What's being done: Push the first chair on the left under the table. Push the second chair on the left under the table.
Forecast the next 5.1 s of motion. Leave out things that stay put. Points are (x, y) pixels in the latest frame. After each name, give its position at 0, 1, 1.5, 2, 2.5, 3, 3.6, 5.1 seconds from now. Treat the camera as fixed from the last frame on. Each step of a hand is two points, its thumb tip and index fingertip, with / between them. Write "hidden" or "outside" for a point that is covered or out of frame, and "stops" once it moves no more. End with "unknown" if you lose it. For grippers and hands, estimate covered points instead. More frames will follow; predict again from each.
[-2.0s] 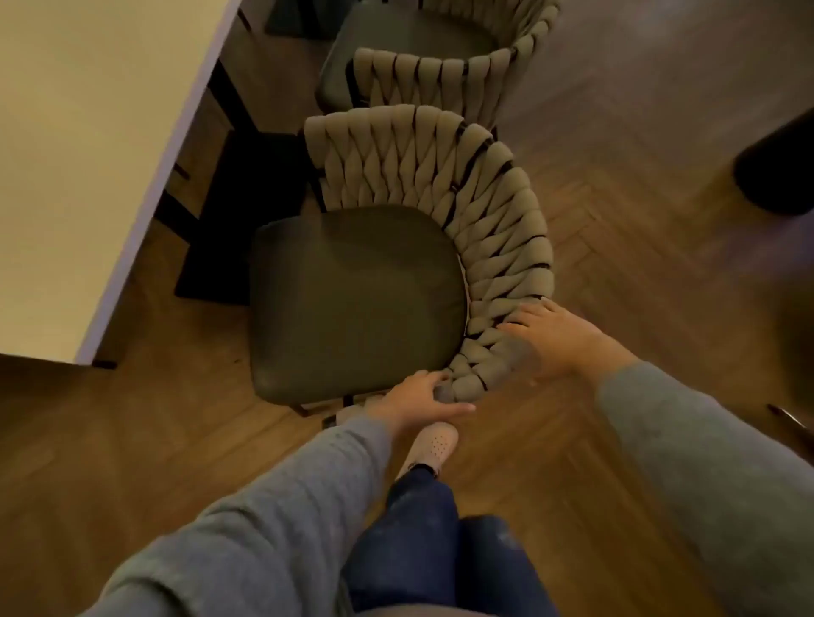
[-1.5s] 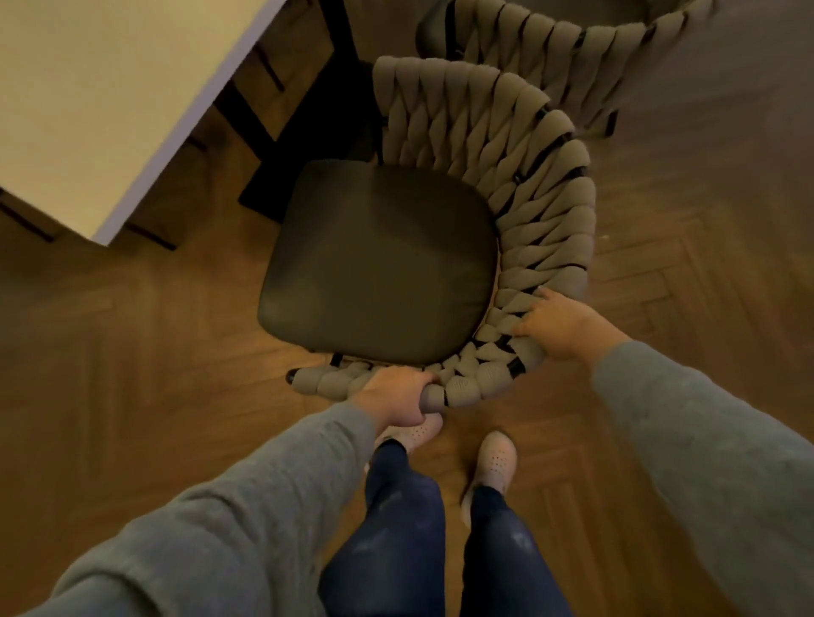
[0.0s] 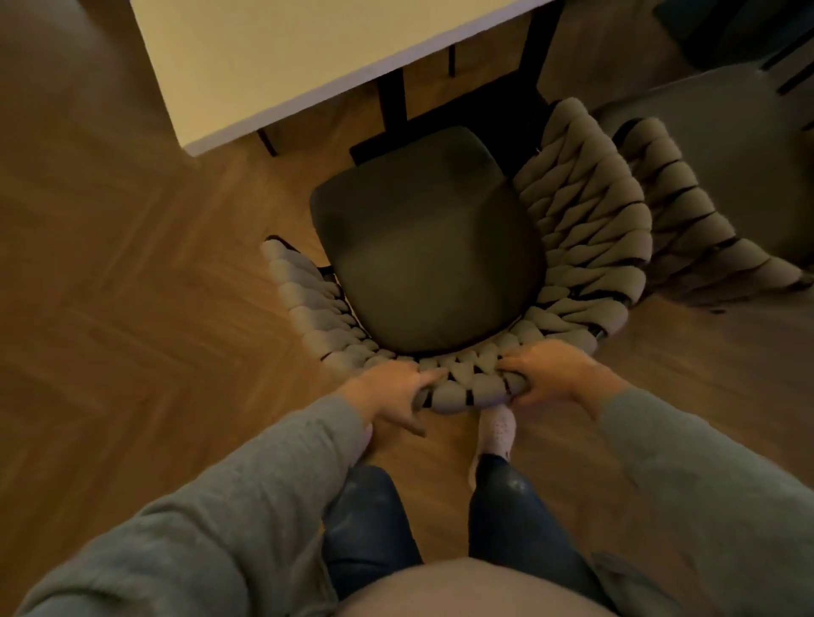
woven-back chair with olive seat: (455, 265) (464, 251) (460, 225) (450, 184) (448, 167) (443, 168) (436, 171) (436, 171)
woven-back chair with olive seat: (725, 184) (725, 184) (725, 184) (725, 184) (725, 184) (725, 184) (725, 184) (811, 177)
left hand: (425, 427)/(441, 368) (475, 387)/(479, 356) (473, 348)/(477, 324) (447, 296)/(454, 277) (447, 261)/(453, 244) (440, 262)/(448, 244) (463, 273)/(453, 232) outside
right hand: (505, 400)/(489, 366) (562, 337)/(540, 333) (561, 298)/(540, 293) (538, 252)/(513, 246) (531, 218)/(509, 216) (527, 222)/(507, 217) (560, 242)/(543, 184) outside

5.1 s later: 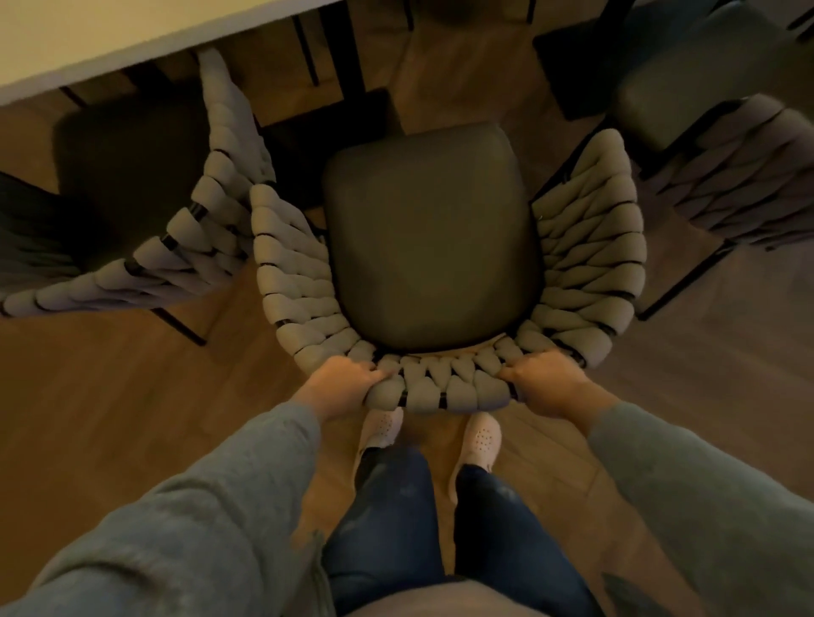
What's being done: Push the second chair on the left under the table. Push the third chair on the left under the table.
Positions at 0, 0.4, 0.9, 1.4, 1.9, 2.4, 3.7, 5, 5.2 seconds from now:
woven-back chair with olive seat: (443, 267) (443, 233) (442, 199) (452, 180) (432, 151) (414, 123) (403, 115) stops
woven-back chair with olive seat: (728, 121) (728, 121) (728, 121) (728, 121) (728, 121) (728, 121) (728, 121) outside outside
left hand: (375, 383)/(395, 361) (391, 343)/(411, 322) (405, 303)/(419, 287) (414, 274)/(419, 270) (384, 234)/(394, 229) (372, 199)/(380, 194) (511, 156)/(500, 112) outside outside
right hand: (516, 384)/(502, 379) (532, 329)/(520, 326) (537, 269)/(520, 269) (547, 247)/(529, 246) (516, 215)/(504, 211) (496, 169)/(485, 168) (568, 139)/(560, 75) outside outside

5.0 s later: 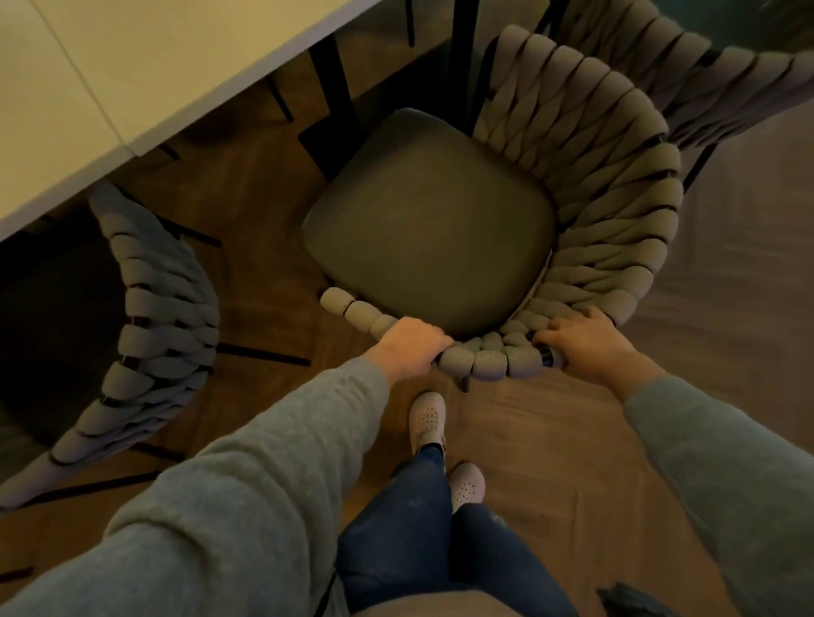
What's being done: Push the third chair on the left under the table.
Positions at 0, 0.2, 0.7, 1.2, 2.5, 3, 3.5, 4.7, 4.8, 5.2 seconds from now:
woven-back chair with olive seat: (483, 219) (471, 199) (469, 200) (465, 207) (432, 186) (367, 192) (330, 190) (338, 196) stops
left hand: (439, 356)/(451, 348) (413, 328)/(427, 322) (418, 356)/(417, 313) (572, 336)/(533, 296) (509, 293)/(493, 274) (383, 301)/(378, 282) (302, 292)/(306, 274) (332, 308)/(332, 286) (336, 314)/(335, 293) (330, 310)/(335, 290)
right hand: (555, 354)/(535, 341) (526, 337)/(509, 323) (544, 337)/(508, 305) (625, 235)/(580, 235) (572, 200)/(558, 210) (467, 232)/(451, 233) (394, 233)/(382, 233) (424, 235)/(414, 239) (424, 235)/(414, 239) (420, 234)/(403, 237)

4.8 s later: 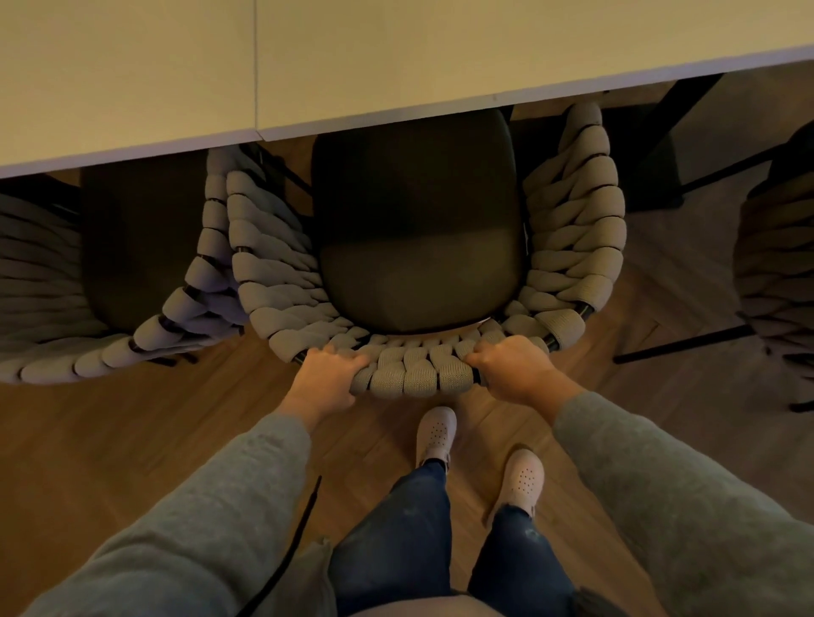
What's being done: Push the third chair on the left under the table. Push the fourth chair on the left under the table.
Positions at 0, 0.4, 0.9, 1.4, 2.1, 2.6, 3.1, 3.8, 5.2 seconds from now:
woven-back chair with olive seat: (425, 249) (428, 245) (426, 246) (425, 243) (412, 240) stops
woven-back chair with teal seat: (781, 254) (781, 254) (781, 254) (781, 254) (781, 254) (781, 254) (781, 254) outside (780, 264)
left hand: (354, 384)/(366, 359) (350, 377)/(367, 356) (342, 374)/(360, 356) (330, 365)/(349, 347) (395, 395)/(392, 340) (617, 378)/(619, 327) outside outside outside
right hand: (477, 364)/(468, 357) (475, 359)/(458, 346) (470, 361)/(452, 349) (455, 358)/(440, 343) (460, 380)/(435, 331) (673, 372)/(694, 306) outside outside outside

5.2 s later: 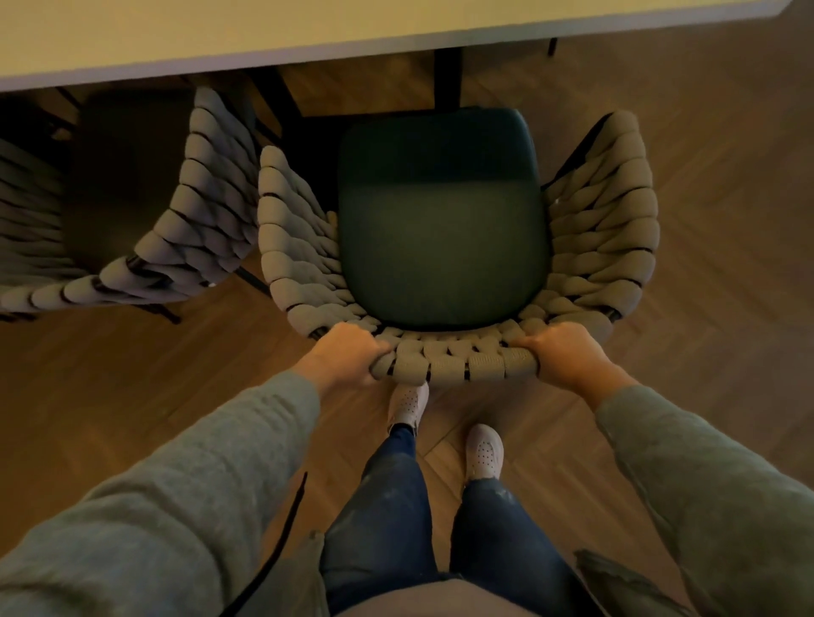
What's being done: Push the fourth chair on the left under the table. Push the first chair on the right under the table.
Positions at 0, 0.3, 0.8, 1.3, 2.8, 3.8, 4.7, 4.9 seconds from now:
woven-back chair with teal seat: (452, 244) (435, 226) (418, 190) (394, 169) (409, 190) (409, 190) hidden hidden
left hand: (382, 365)/(382, 352) (351, 334)/(355, 320) (330, 288)/(332, 279) (309, 266)/(311, 254) (718, 189)/(706, 156) outside outside outside
right hand: (519, 348)/(500, 333) (485, 330)/(471, 318) (458, 284)/(450, 283) (436, 248)/(426, 246) (797, 165)/(802, 100) outside outside outside

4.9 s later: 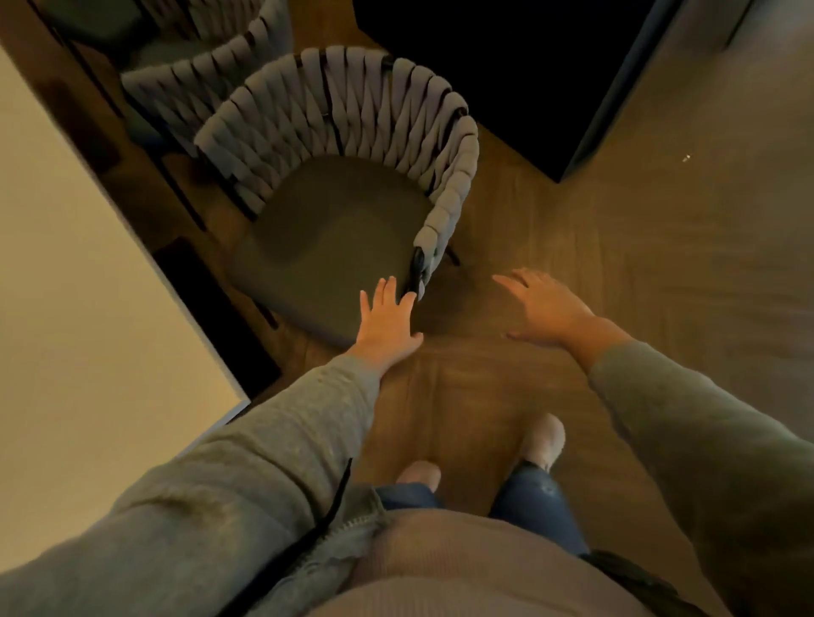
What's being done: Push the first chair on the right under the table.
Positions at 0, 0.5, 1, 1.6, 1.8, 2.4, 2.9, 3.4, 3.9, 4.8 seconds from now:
woven-back chair with olive-brown seat: (343, 201) (343, 201) (343, 201) (343, 201) (336, 198) (326, 209) (315, 219) (317, 219) (313, 220) (270, 239)
left hand: (421, 330)/(411, 289) (504, 201)/(467, 179) (478, 95)/(436, 130) (463, 82)/(443, 115) (453, 108)/(435, 118) (433, 121)/(426, 125) (423, 136)/(409, 141) (425, 140)/(397, 140) (418, 136)/(394, 138) (374, 175)/(351, 173)
right hand: (503, 334)/(496, 269) (579, 176)/(543, 138) (479, 85)/(437, 84) (399, 52)/(385, 76) (387, 61)/(381, 87) (376, 85)/(372, 101) (370, 92)/(367, 117) (373, 91)/(373, 113) (360, 88)/(363, 110) (331, 119)/(328, 141)

